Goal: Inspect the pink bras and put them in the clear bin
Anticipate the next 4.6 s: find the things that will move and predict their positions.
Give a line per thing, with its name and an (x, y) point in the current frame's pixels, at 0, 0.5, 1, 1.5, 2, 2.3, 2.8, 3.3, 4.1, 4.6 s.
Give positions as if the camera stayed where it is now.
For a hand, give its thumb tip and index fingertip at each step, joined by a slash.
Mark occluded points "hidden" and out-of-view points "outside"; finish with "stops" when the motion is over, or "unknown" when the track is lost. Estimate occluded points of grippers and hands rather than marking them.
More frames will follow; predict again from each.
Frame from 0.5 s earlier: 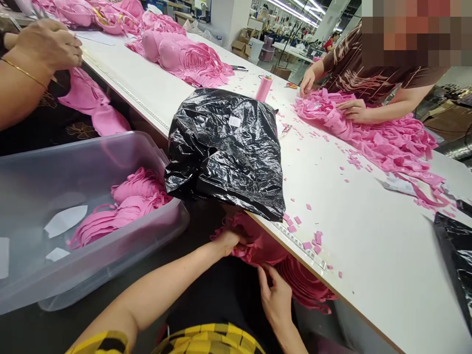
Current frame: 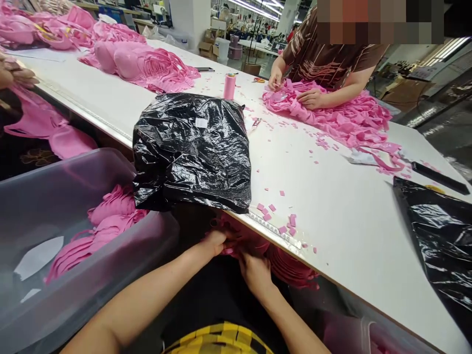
pink bra: (243, 242) (249, 248) (243, 266) (246, 265) (248, 267) (250, 264) (252, 266) (249, 262) (250, 265) (243, 266)
left hand: (240, 236)/(237, 232) (233, 253)/(231, 247) (228, 281)/(223, 279) (229, 281)/(228, 282) (234, 289)/(228, 286) (234, 287)/(229, 284) (231, 287)/(234, 277) (237, 268)/(234, 272) (232, 284)/(236, 269) (226, 279)/(223, 270)
right hand: (242, 254)/(236, 245) (230, 274)/(217, 265) (233, 284)/(233, 290) (233, 283)/(227, 289) (235, 289)/(233, 298) (237, 287)/(236, 298) (234, 290)/(232, 302) (234, 284)/(232, 296) (237, 289)/(232, 296) (229, 298)/(225, 309)

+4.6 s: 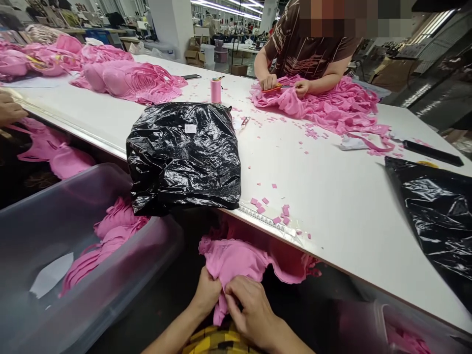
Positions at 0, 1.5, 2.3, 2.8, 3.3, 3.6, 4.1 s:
pink bra: (243, 262) (249, 275) (256, 267) (254, 270) (245, 276) (244, 272) (247, 268)
left hand: (228, 275)/(225, 268) (227, 282)/(227, 283) (233, 284)/(227, 288) (228, 292)/(224, 288) (225, 285)/(219, 282) (217, 276)/(215, 280) (230, 271)/(220, 276)
right hand: (231, 293)/(228, 304) (262, 265)/(256, 248) (235, 285)/(239, 292) (228, 291)/(237, 306) (251, 270)/(252, 248) (252, 262)/(249, 259) (253, 258)/(249, 255)

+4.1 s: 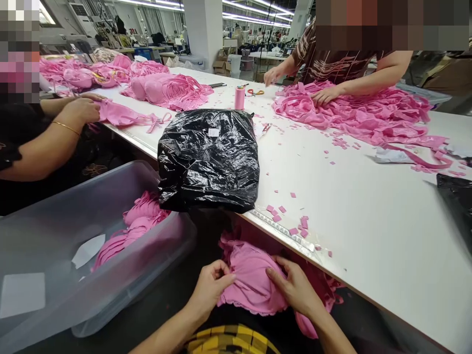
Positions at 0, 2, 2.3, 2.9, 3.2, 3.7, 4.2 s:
pink bra: (258, 275) (295, 276) stops
pink oval bra pad: hidden hidden hidden hidden (200, 234) (275, 311) (280, 316)
left hand: (241, 274)/(230, 277) (215, 196)/(214, 198) unknown

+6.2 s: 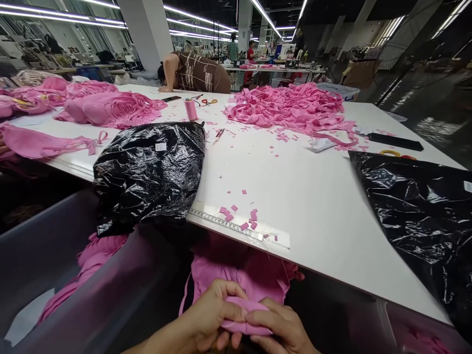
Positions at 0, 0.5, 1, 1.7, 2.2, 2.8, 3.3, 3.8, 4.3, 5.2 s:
pink bra: (240, 275) (240, 275) (240, 275) (240, 275) (240, 275) (240, 275) (235, 281) (233, 277) (235, 278) (232, 282)
pink oval bra pad: (246, 318) (255, 312) (252, 313) (260, 276) (264, 288) (259, 303) hidden hidden hidden hidden
left hand: (247, 314)/(247, 302) (256, 305)/(263, 311) (263, 319)/(273, 310) (250, 296)/(264, 285) (255, 302)/(262, 295) (269, 300)/(269, 308) (272, 279)/(286, 286) (278, 279)/(275, 280) (291, 276)/(289, 273) (273, 280)/(272, 290)
right hand: (255, 340)/(246, 318) (258, 317)/(259, 314) (265, 307)/(268, 318) (260, 282)/(245, 291) (266, 284)/(257, 291) (269, 319)/(260, 304) (316, 281)/(311, 291) unknown

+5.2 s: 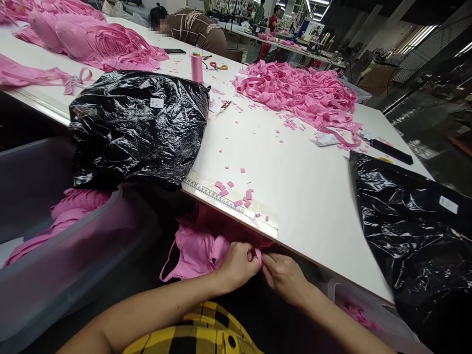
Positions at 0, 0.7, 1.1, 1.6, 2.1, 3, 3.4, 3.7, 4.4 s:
pink bra: (215, 252) (202, 250) (198, 242) (195, 234) (195, 231) (198, 233) (200, 236) (203, 239) (203, 242)
pink oval bra pad: hidden hidden hidden hidden (232, 261) (240, 274) (246, 278) (249, 276) hidden
left hand: (252, 255)/(250, 263) (232, 250)/(235, 250) (231, 251)/(231, 258) (228, 247)/(224, 264) (224, 244)/(218, 259) (233, 261)/(225, 272) (235, 264)/(227, 275) (239, 278)/(233, 283) (230, 263)/(227, 257)
right hand: (263, 257)/(259, 264) (247, 256)/(241, 251) (242, 254)/(241, 254) (230, 258)/(234, 263) (232, 276)/(226, 262) (237, 269)/(233, 267) (237, 270)/(236, 273) (241, 268)/(238, 273) (242, 273)/(233, 267)

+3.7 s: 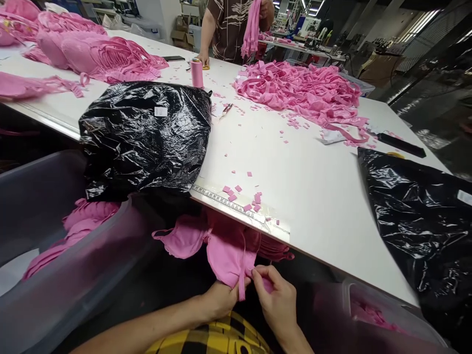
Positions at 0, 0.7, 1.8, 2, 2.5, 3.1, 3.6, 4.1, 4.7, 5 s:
pink bra: (217, 246) (216, 251) (212, 256) (212, 256) (213, 255) (213, 255) (213, 255) (214, 254) (210, 253) (210, 253)
pink oval bra pad: (264, 281) hidden hidden hidden (257, 284) (253, 278) (258, 280) (259, 278) (252, 275) (253, 275)
left hand: (254, 284)/(248, 288) (244, 269)/(240, 262) (235, 278)/(238, 286) (234, 280)/(238, 286) (241, 279)/(240, 283) (243, 272)/(241, 275) (245, 276)/(244, 278) (251, 277)/(249, 284) (241, 270)/(242, 279) (241, 271)/(242, 280)
right hand: (256, 274)/(253, 278) (257, 278)/(248, 273) (256, 287)/(246, 282) (255, 288)/(246, 284) (253, 281)/(252, 276) (252, 282)/(243, 276) (253, 274)/(249, 273) (257, 278)/(254, 273) (247, 272)/(245, 270) (252, 285)/(246, 273)

